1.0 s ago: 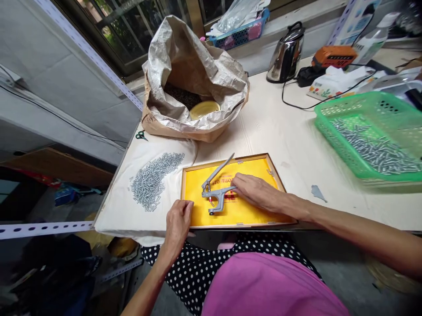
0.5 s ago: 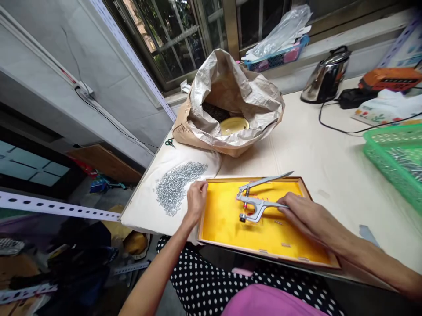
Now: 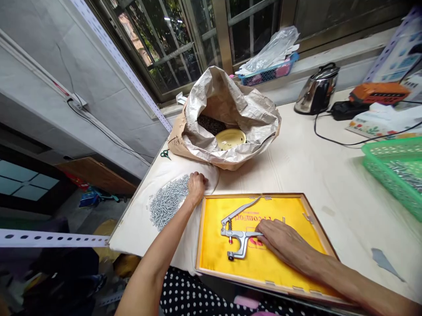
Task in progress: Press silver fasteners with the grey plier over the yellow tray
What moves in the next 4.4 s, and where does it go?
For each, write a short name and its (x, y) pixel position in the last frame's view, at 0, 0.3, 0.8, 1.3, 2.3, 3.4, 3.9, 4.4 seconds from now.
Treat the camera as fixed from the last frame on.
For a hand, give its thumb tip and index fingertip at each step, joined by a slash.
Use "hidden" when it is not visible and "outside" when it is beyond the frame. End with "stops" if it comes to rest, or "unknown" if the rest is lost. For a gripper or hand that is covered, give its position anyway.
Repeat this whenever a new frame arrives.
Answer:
grey metal plier: (242, 233) (242, 232) (241, 234) (242, 234) (244, 235) (251, 229) (249, 229) (238, 230)
left hand: (204, 179)/(205, 180) (200, 179)/(203, 180) (234, 243)/(228, 248) (235, 247)/(231, 251) (243, 254)/(231, 259) (253, 238)/(248, 223) (254, 241)/(245, 220) (225, 237)/(229, 234)
right hand: (260, 233)/(262, 240) (261, 232)/(261, 240) (262, 239)/(258, 245) (259, 236)/(259, 241) (258, 248)/(250, 219) (257, 227)/(251, 226) (254, 234)/(250, 225) (248, 232)/(254, 237)

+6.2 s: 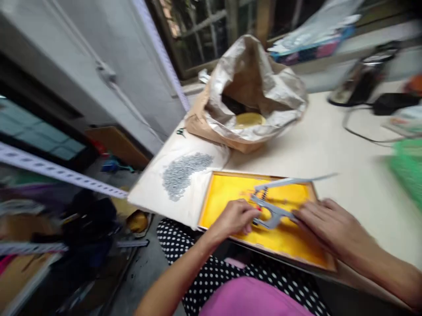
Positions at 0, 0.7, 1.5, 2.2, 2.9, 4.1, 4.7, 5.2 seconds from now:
grey metal plier: (275, 206) (293, 172) (247, 202) (247, 201) (246, 198) (249, 212) (247, 215) (247, 215)
left hand: (263, 215)/(264, 226) (275, 220)/(282, 219) (183, 196)/(184, 197) (199, 193)/(198, 192) (262, 216)/(268, 216) (240, 219)/(233, 222) (240, 224)/(233, 226) (239, 222)/(233, 227)
right hand: (299, 225)/(299, 228) (315, 186)/(320, 191) (256, 210)/(263, 213) (256, 209)/(260, 213) (264, 183)/(260, 187) (265, 189)/(264, 192) (260, 189)/(260, 193) (261, 190)/(260, 193)

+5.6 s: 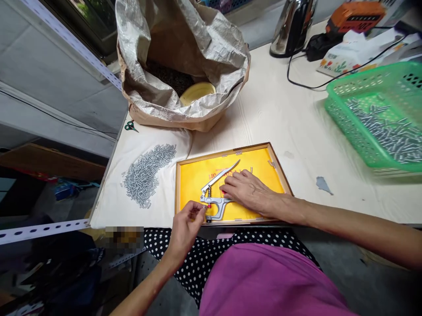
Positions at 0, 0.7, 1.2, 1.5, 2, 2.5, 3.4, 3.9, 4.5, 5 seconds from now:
grey metal plier: (218, 197) (218, 198) (218, 197) (218, 196) (217, 197) (217, 197) (219, 197) (223, 184) (211, 186) (213, 186)
left hand: (207, 209)/(206, 211) (204, 206)/(205, 209) (208, 206)/(206, 210) (211, 207)/(207, 212) (211, 210)/(205, 216) (210, 210)/(205, 217) (221, 207)/(218, 188) (224, 190)/(223, 182) (238, 200)/(240, 193) (218, 198)/(223, 190)
right hand: (225, 192)/(226, 190) (227, 202)/(230, 196) (235, 201)/(230, 205) (233, 201)/(228, 204) (233, 199)/(229, 201) (229, 197)/(229, 197) (227, 196)/(217, 181) (231, 182)/(229, 183) (230, 166)/(229, 167) (231, 167)/(229, 169)

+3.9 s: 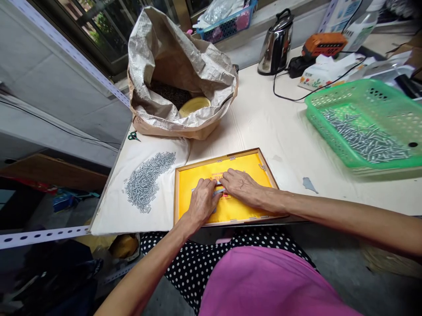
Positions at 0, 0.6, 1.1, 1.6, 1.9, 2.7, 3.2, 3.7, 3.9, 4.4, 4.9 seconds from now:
grey metal plier: (218, 188) (208, 190) (209, 189) (242, 165) (237, 171) (214, 195) stops
left hand: (219, 193)/(218, 186) (233, 202)/(234, 195) (213, 199)/(218, 192) (197, 200)/(202, 200) (172, 185)/(176, 185) (154, 193)/(158, 196) (152, 187)/(156, 188) (206, 203)/(206, 207) (206, 204)/(206, 209) (209, 207)/(205, 216) (206, 208)/(203, 217)
right hand: (226, 185)/(224, 187) (224, 170)/(224, 172) (226, 172)/(224, 174) (259, 155)/(254, 150) (255, 158)/(246, 153) (218, 186)/(220, 185) (227, 196)/(226, 199) (228, 194)/(226, 198) (228, 194)/(226, 197) (224, 203)/(215, 180) (224, 199)/(219, 179)

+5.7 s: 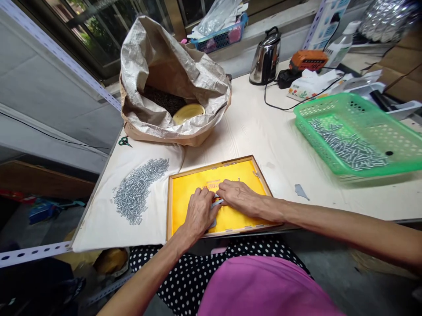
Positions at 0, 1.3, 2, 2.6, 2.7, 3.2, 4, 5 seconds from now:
grey metal plier: (217, 202) (209, 205) (210, 213) (210, 211) (209, 210) (206, 207) (206, 207) (211, 210)
left hand: (218, 204)/(216, 201) (199, 220)/(193, 228) (147, 195)/(149, 195) (153, 194)/(157, 196) (161, 197)/(164, 198) (199, 220)/(197, 224) (201, 221)/(195, 231) (216, 215)/(211, 193)
right hand: (221, 198)/(221, 199) (221, 212)/(223, 211) (221, 217)/(224, 220) (222, 216)/(223, 220) (224, 215)/(223, 220) (220, 206)/(221, 210) (218, 216)/(206, 188) (215, 212)/(205, 191)

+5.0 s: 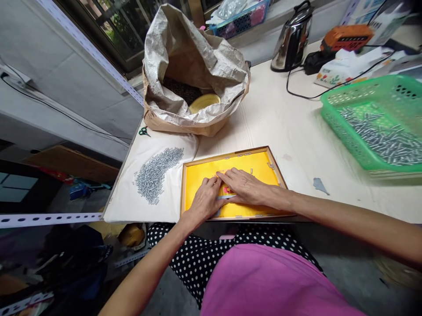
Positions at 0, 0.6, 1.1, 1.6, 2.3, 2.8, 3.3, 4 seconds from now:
grey metal plier: (222, 197) (222, 191) (213, 192) (219, 195) (217, 185) stops
left hand: (226, 201)/(223, 181) (225, 196)/(224, 189) (229, 205)/(231, 201) (159, 190)/(160, 192) (170, 184)/(172, 183) (207, 190)/(204, 194) (209, 192)/(202, 199) (209, 191)/(202, 199)
right hand: (226, 198)/(217, 178) (229, 194)/(229, 185) (229, 172)/(230, 175) (233, 200)/(235, 203) (230, 189)/(234, 193) (225, 188)/(230, 187) (229, 185)/(231, 187) (224, 189)/(218, 170)

